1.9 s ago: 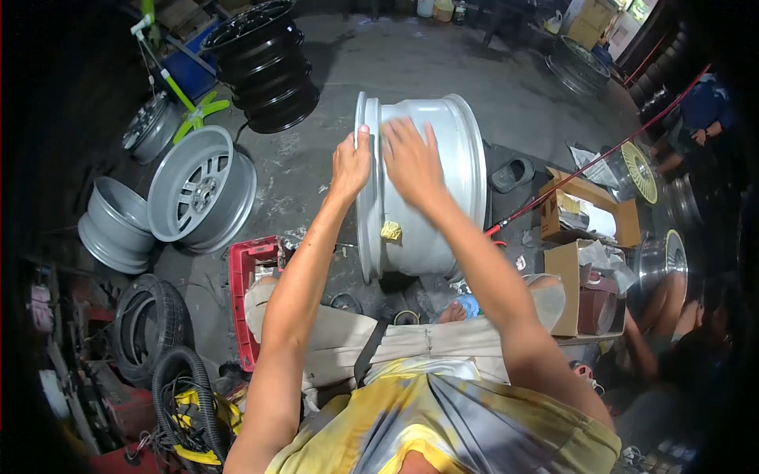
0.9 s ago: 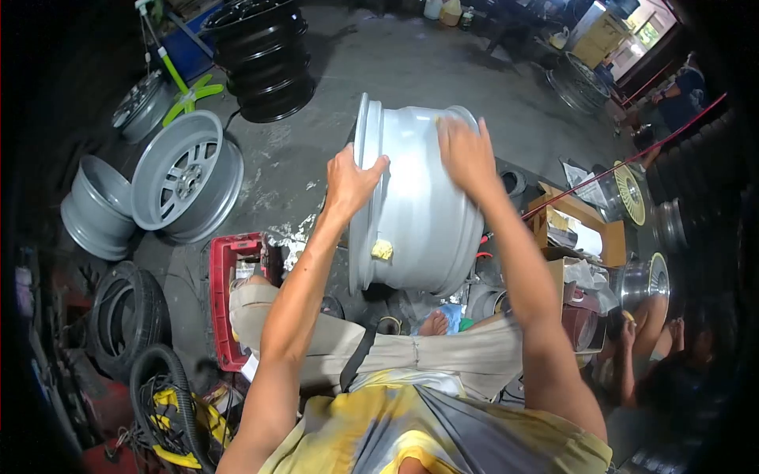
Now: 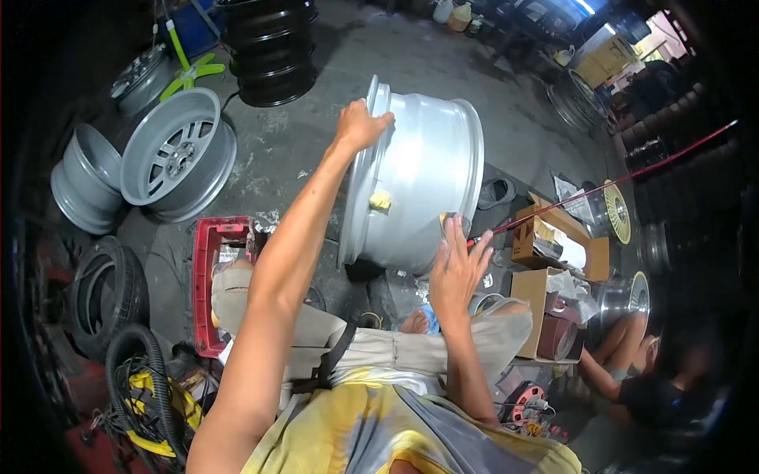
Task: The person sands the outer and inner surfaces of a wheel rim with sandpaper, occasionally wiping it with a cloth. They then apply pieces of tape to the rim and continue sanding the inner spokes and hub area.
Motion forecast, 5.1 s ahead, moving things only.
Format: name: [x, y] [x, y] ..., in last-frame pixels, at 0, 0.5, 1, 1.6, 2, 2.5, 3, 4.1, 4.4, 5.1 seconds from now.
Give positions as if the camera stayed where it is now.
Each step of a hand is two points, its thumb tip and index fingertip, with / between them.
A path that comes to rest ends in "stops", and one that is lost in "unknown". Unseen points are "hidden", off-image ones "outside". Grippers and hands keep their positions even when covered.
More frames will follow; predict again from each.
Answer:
silver wheel rim: [414, 178] [415, 221] [413, 192] stops
gray sandpaper piece: [452, 225] [443, 126] [437, 277] [482, 273] [494, 275] [469, 252] [461, 270] [457, 278] [448, 286] [451, 285]
left hand: [391, 117]/[367, 113] [374, 242]/[358, 228] [386, 143]/[365, 142] [462, 288]/[466, 262] [472, 298]/[493, 278] [466, 261]/[454, 272] [447, 253]/[439, 265] [448, 280]/[438, 282] [444, 276]/[431, 282] [447, 278]/[435, 289]
right hand: [444, 243]/[456, 221] [442, 116]/[450, 123] [431, 296]/[438, 275] [511, 277]/[492, 264] [514, 273]/[491, 268] [490, 275]/[487, 272] [476, 275]/[472, 278] [473, 279]/[469, 272] [462, 282]/[463, 297] [470, 279]/[460, 288]

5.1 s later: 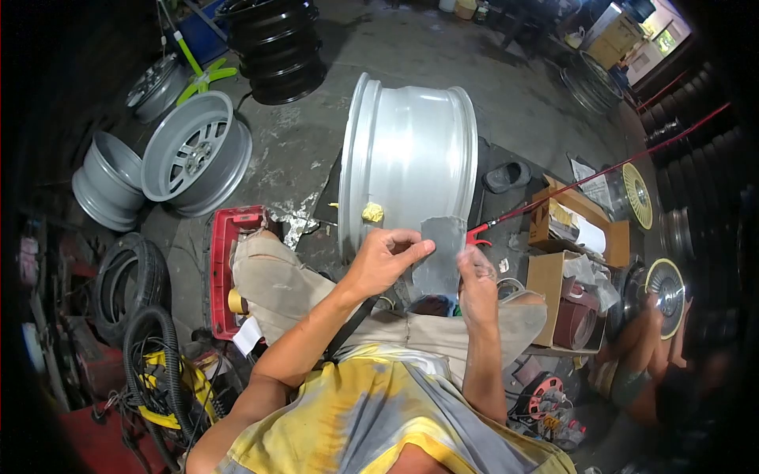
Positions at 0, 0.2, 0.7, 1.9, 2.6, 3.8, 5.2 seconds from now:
gray sandpaper piece: [440, 256] [441, 255] [432, 273] [448, 182] [452, 103] [451, 89] [456, 192]
left hand: [434, 248]/[424, 260] [433, 245]/[425, 259] [421, 261]/[431, 264] [366, 101]/[357, 102] [361, 104]/[353, 110] [369, 89]/[361, 91] [376, 70]/[367, 77]
right hand: [461, 250]/[451, 261] [455, 261]/[444, 270] [455, 279]/[424, 254] [438, 197]/[446, 172] [448, 116]/[453, 104] [459, 91]/[462, 89] [453, 189]/[460, 172]

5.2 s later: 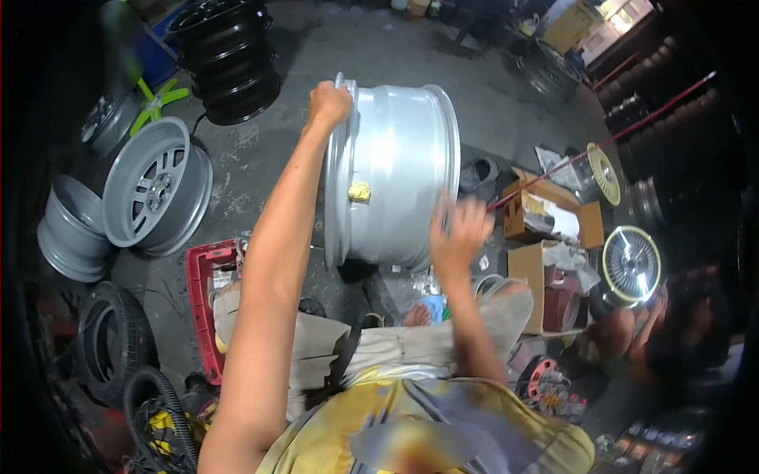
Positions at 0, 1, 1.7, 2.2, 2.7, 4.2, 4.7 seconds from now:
silver wheel rim: [393, 173] [390, 170] [390, 180] [393, 184] [396, 196] [392, 150] [398, 148]
gray sandpaper piece: [446, 211] [465, 253] [451, 115] [454, 152] [458, 174] [449, 140] [452, 112]
left hand: [346, 83]/[336, 91] [343, 77]/[330, 80] [342, 103]/[331, 107] [341, 111]/[332, 114] [340, 140]/[334, 135] [346, 80]/[334, 88] [347, 90]/[335, 100]
right hand: [443, 208]/[449, 190] [460, 252]/[463, 246] [443, 113]/[454, 122] [450, 146]/[453, 152] [457, 167]/[454, 168] [447, 136]/[444, 148] [450, 111]/[450, 123]

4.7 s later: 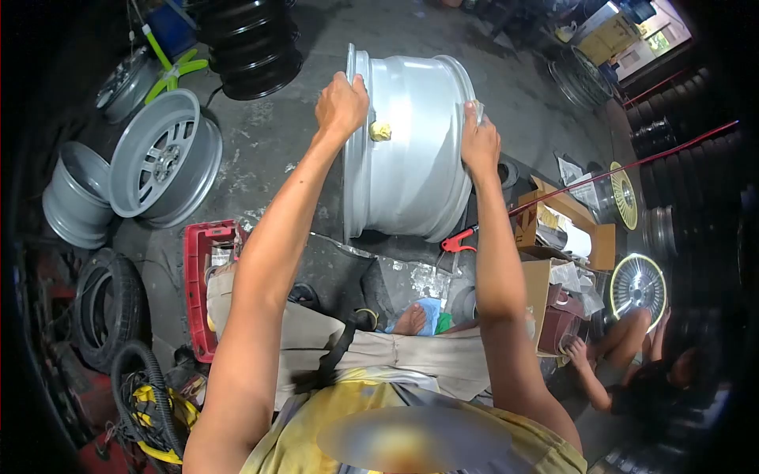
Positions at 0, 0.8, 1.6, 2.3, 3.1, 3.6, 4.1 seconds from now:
silver wheel rim: [410, 145] [413, 175] [410, 146] [408, 137] [402, 135] [408, 145] [408, 162]
gray sandpaper piece: [473, 113] [472, 105] [495, 141] [417, 164] [449, 178] [449, 121] [454, 120]
left hand: [359, 77]/[347, 87] [360, 144]/[352, 148] [361, 73]/[347, 81] [361, 59]/[346, 64] [361, 58]/[344, 64] [362, 82]/[346, 87] [363, 120]/[352, 124]
right hand: [471, 111]/[470, 124] [461, 112]/[468, 121] [484, 138]/[500, 137] [405, 181]/[398, 160] [440, 196]/[441, 169] [442, 141]/[443, 118] [454, 131]/[457, 115]

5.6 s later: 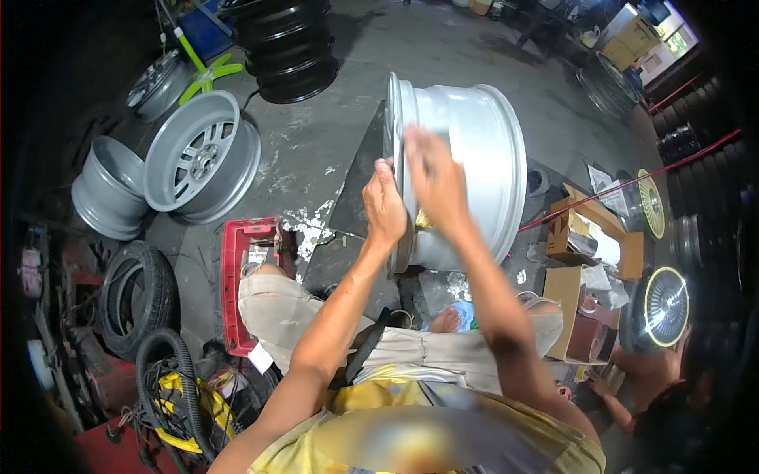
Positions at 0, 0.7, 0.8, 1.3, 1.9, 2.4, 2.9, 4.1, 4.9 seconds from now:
silver wheel rim: [457, 177] [460, 184] [458, 193] [461, 184] [457, 184] [455, 193] [456, 192] [475, 209] [462, 199]
gray sandpaper piece: [429, 142] [404, 137] [394, 95] [429, 177] [488, 168] [502, 116] [489, 97] [434, 299] [441, 303]
left hand: [380, 163]/[401, 162] [385, 201]/[400, 194] [388, 219]/[400, 211] [381, 192]/[399, 186] [404, 160]/[401, 166] [402, 183]/[401, 188] [404, 174]/[401, 179] [514, 148]/[504, 116] [516, 158]/[504, 115]
right hand: [413, 153]/[412, 139] [390, 161]/[385, 136] [387, 97]/[392, 98] [408, 197]/[408, 170] [477, 187]/[483, 165] [492, 121]/[500, 117] [486, 101]/[496, 104] [435, 296]/[438, 296] [444, 316]/[444, 307]

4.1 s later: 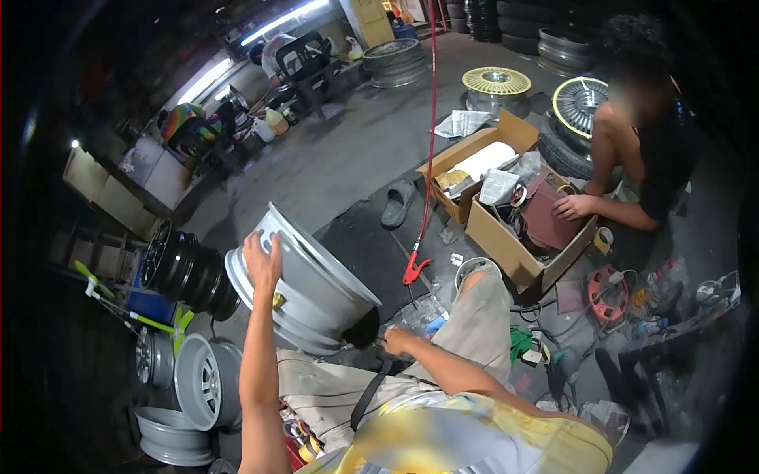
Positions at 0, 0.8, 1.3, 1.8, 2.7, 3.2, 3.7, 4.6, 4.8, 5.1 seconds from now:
silver wheel rim: [302, 284] [306, 283] [304, 281] [304, 280] [299, 280] [299, 282] [301, 285] [290, 287] [283, 290] [276, 287]
gray sandpaper piece: [384, 346] [390, 344] [391, 349] [388, 349] [390, 351] [390, 349] [387, 344] [380, 360] [406, 347] [408, 348]
left hand: [276, 239]/[261, 231] [302, 231]/[275, 222] [301, 232]/[275, 222] [302, 232]/[276, 222] [302, 232]/[276, 222] [304, 232]/[276, 223] [305, 234]/[276, 223] [277, 263]/[276, 239] [269, 262]/[265, 243] [252, 249]/[248, 244]
right hand: [380, 344]/[389, 342] [399, 350]/[399, 344] [400, 349]/[402, 347] [402, 351]/[400, 347] [404, 350]/[402, 348] [403, 351]/[405, 349] [393, 351]/[398, 351] [383, 357]/[389, 356] [404, 348]/[410, 345] [404, 348]/[410, 346]

